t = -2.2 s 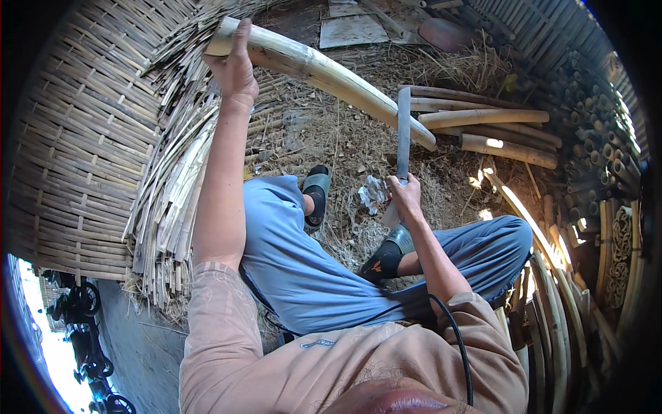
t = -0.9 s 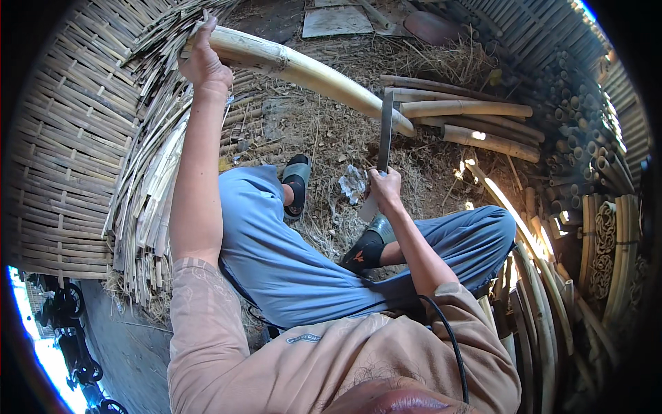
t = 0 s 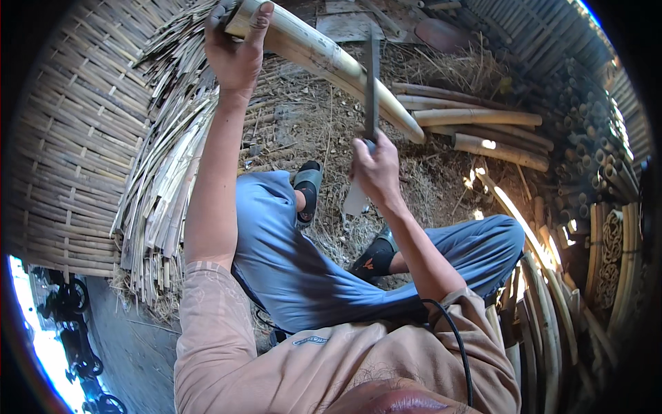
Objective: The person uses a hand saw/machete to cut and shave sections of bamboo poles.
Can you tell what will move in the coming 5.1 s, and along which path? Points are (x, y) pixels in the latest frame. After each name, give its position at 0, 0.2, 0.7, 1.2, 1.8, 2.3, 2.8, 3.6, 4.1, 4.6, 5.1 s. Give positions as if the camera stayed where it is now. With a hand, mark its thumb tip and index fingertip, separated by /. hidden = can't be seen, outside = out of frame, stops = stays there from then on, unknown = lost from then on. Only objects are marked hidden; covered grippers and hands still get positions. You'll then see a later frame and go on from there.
machete with pale handle: (371, 114) (358, 102) (408, 186) (420, 175) (551, 243) (568, 271) (547, 268) (508, 58) (318, 2) (358, 87) (351, 120)
thick yellowish bamboo pole: (336, 64) (343, 69) (341, 73) (469, 91) (453, 151) stops
long pale bamboo pole: hidden hidden hidden hidden (557, 359) (557, 359) (556, 343) (550, 160) (331, 45) (254, 99) (252, 91)
left hand: (261, 10)/(241, 2) (290, 8)/outside outside (371, 65)/(359, 44) (371, 116)/(387, 97) (397, 136)/(418, 116) (370, 125)/(380, 104) (463, 111)/(468, 80) (310, 20)/(316, 9) (202, 68)/(213, 68) (218, 70)/(229, 66)
right hand: (358, 144)/(360, 136) (361, 144)/(374, 112) (395, 196)/(392, 199) (397, 182)/(395, 184) (536, 242)/(538, 240) (554, 293)/(558, 293) (538, 300)/(548, 288) (502, 102)/(511, 76) (325, 17)/outside (348, 105)/(352, 110) (340, 136)/(344, 139)

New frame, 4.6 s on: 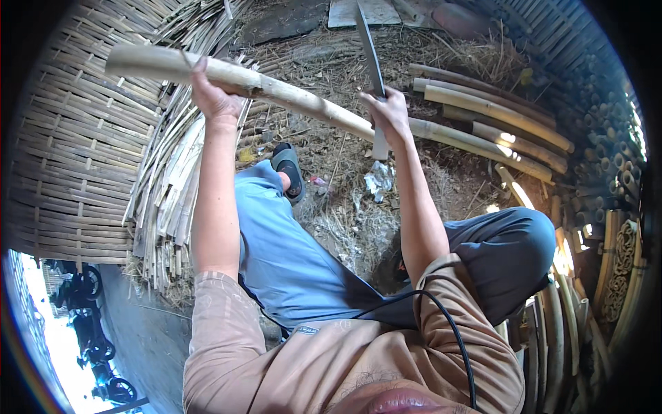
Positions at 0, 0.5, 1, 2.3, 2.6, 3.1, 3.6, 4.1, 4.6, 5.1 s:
machete with pale handle: (374, 75) (367, 108) (398, 90) (368, 147) (348, 130) (366, 160) (365, 159) (365, 152) (358, 147) (363, 152)
long pale bamboo pole: (264, 88) (260, 80) (394, 31) (231, 79) (229, 91) (246, 99) (244, 104) (241, 107) (245, 107) (243, 113)
left hand: (204, 59)/(218, 58) (222, 61)/(235, 55) (386, 88)/(388, 52) (190, 72)/(187, 77) (216, 67)/(208, 70) (212, 71)/(218, 71) (211, 73)/(210, 77) (183, 80)/(196, 78) (189, 78)/(199, 77) (188, 93)/(198, 83)
right hand: (364, 93)/(368, 98) (356, 124)/(360, 128) (391, 97)/(407, 87) (346, 153)/(345, 159) (340, 145)/(342, 146) (356, 175)/(360, 174) (356, 172)/(358, 174) (357, 164)/(365, 163) (348, 167)/(354, 164) (350, 170)/(354, 167)

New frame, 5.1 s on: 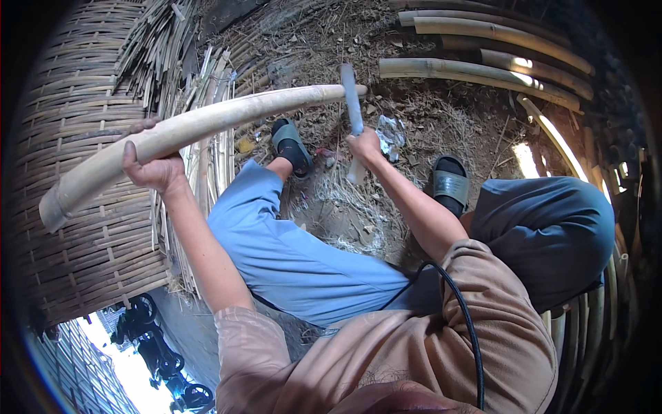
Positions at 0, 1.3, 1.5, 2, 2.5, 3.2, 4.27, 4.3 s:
machete with pale handle: (354, 112) (367, 105) (297, 97) (298, 102) (301, 95) (361, 110) (324, 91) (325, 94)
long pale bamboo pole: (205, 121) (203, 116) (203, 116) (204, 117) (209, 117) (222, 116) (215, 110) (216, 109)
left hand: (126, 149)/(134, 129) (139, 145)/(139, 125) (135, 152)/(134, 131) (132, 147)/(139, 128) (137, 157)/(135, 133) (149, 170)/(137, 135) (120, 157)/(121, 130) (114, 158)/(118, 134)
right hand: (344, 136)/(349, 131) (359, 129)/(365, 120) (322, 132)/(323, 125) (320, 139)/(321, 130) (323, 132)/(325, 123) (346, 134)/(349, 131) (331, 124)/(335, 119) (330, 126)/(334, 120)

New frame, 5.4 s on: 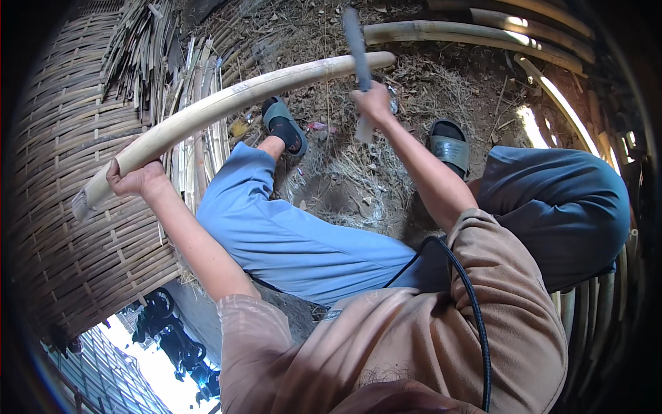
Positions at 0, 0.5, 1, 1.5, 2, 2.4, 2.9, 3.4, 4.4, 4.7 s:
machete with pale handle: (361, 68) (350, 71) (355, 72) (356, 69) (346, 66) (364, 77) (356, 77) (332, 85) (288, 96) (330, 84)
long pale bamboo pole: (222, 103) (223, 110) (224, 115) (224, 114) (222, 113) (217, 118) (212, 129) (222, 131) (221, 121) (220, 123)
left hand: (113, 166)/(122, 149) (121, 166)/(126, 158) (128, 168)/(134, 164) (126, 170)/(133, 163) (123, 188)/(123, 168) (125, 193)/(123, 173) (131, 203)/(121, 184) (143, 221)/(126, 199) (96, 217)/(100, 212) (99, 219)/(103, 215)
right hand: (356, 94)/(359, 90) (345, 101)/(349, 96) (350, 101)/(355, 95) (353, 99)/(358, 95) (348, 96)/(353, 90) (354, 103)/(357, 99) (351, 104)/(356, 99) (336, 113)/(341, 112) (314, 124)/(317, 116) (331, 117)/(333, 111)

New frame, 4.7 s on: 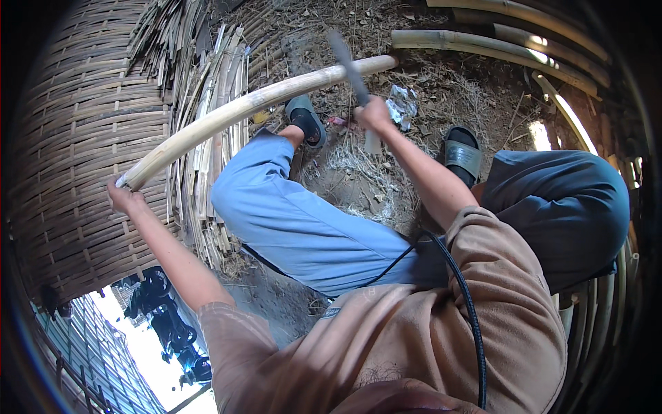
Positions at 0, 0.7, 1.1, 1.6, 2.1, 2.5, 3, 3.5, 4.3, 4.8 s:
machete with pale handle: (356, 81) (337, 84) (357, 83) (342, 89) (346, 86) (389, 83) (386, 87) (381, 87) (368, 79) (385, 76)
left hand: (113, 179)/(117, 176) (109, 181)/(112, 172) (103, 188)/(108, 177) (111, 190)/(114, 183) (107, 196)/(112, 188) (110, 200)/(108, 191) (116, 202)/(112, 195) (118, 205)/(110, 191) (112, 213)/(102, 203) (111, 214)/(98, 200)
right hand: (354, 111)/(356, 107) (359, 108)/(364, 103) (354, 115)/(358, 111) (350, 116)/(354, 110) (352, 116)/(355, 108) (375, 109)/(380, 105) (378, 109)/(382, 109) (377, 108)/(383, 106) (372, 106)/(376, 100) (382, 99)/(387, 97)

